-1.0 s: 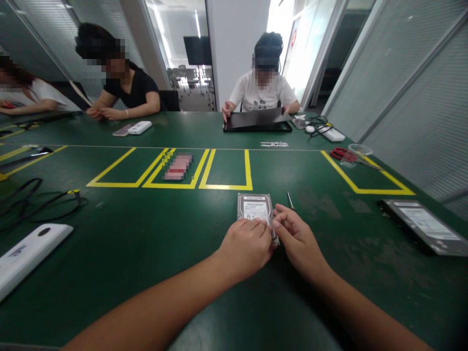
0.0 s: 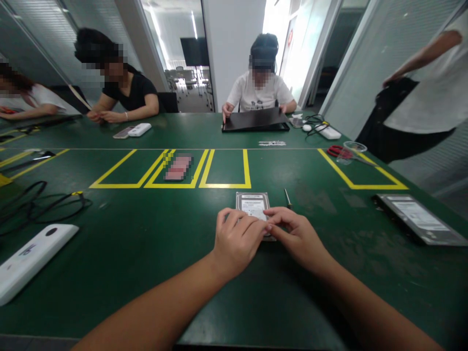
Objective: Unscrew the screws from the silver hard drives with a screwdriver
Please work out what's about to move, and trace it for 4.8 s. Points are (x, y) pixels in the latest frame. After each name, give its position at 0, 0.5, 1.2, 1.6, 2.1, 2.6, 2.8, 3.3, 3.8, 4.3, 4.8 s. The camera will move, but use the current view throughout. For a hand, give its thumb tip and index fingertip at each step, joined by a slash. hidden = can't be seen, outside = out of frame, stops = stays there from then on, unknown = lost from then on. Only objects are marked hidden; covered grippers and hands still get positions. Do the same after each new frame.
black and yellow screwdriver: (289, 203) (289, 203) (289, 203) (289, 203) (289, 205) (287, 192) (287, 190) (285, 197) stops
left hand: (263, 228)/(265, 227) (265, 232)/(270, 231) (262, 232)/(263, 233) (266, 247)/(272, 248) (276, 253)/(278, 252) (276, 250)/(280, 250) (279, 252)/(278, 249) (274, 244)/(276, 244) (276, 235)/(273, 237) (276, 239)/(273, 241) (274, 240)/(274, 243)
right hand: (267, 224)/(266, 229) (269, 228)/(269, 235) (274, 218)/(273, 218) (294, 212)/(294, 213) (285, 218)/(291, 214) (289, 201)/(289, 202) (287, 198)/(288, 197) (294, 194)/(288, 193) (290, 194)/(287, 192) stops

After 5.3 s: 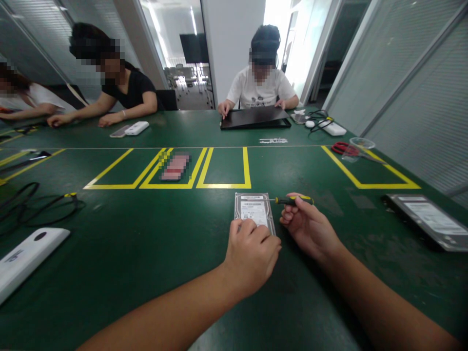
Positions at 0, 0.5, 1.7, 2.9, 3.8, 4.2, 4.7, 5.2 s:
black and yellow screwdriver: (287, 201) (288, 201) (288, 200) (293, 198) (321, 194) (322, 202) (324, 213) (309, 219)
right hand: (294, 197)/(292, 196) (295, 197)/(293, 195) (296, 197)/(292, 196) (301, 195)/(298, 193) (331, 186)/(325, 185) unknown

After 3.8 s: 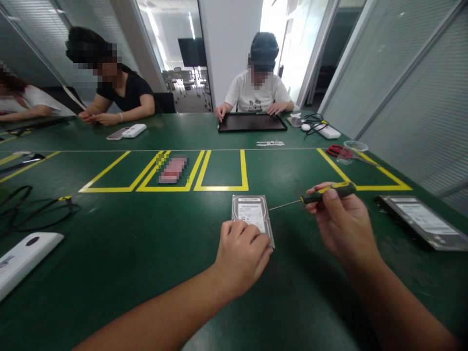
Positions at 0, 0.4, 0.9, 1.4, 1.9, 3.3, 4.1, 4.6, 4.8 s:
black and yellow screwdriver: (314, 197) (315, 204) (317, 215) (303, 221) (301, 222) (302, 221) (300, 223) (298, 228) (299, 227)

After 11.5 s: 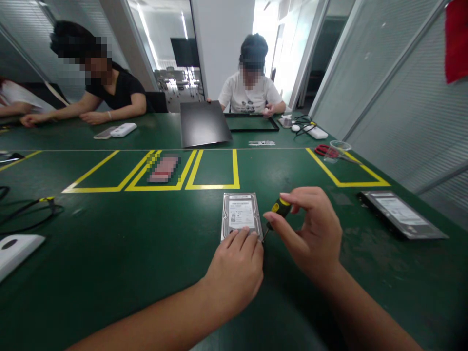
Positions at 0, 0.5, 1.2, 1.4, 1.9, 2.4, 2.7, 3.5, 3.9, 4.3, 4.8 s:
right hand: (270, 213)/(281, 198) (271, 213)/(276, 198) (277, 213)/(281, 194) (265, 218)/(278, 200) (268, 215)/(279, 197) (271, 212)/(280, 197) (279, 209)/(283, 193) (279, 213)/(277, 195) stops

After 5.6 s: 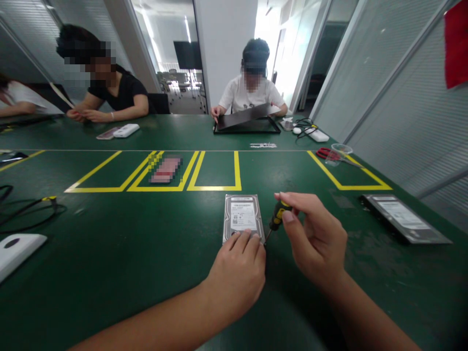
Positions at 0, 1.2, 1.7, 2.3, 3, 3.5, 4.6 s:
right hand: (285, 219)/(281, 199) (279, 213)/(280, 196) (279, 216)/(282, 198) (283, 217)/(282, 198) (277, 218)/(283, 202) (286, 216)/(282, 199) (277, 210)/(282, 198)

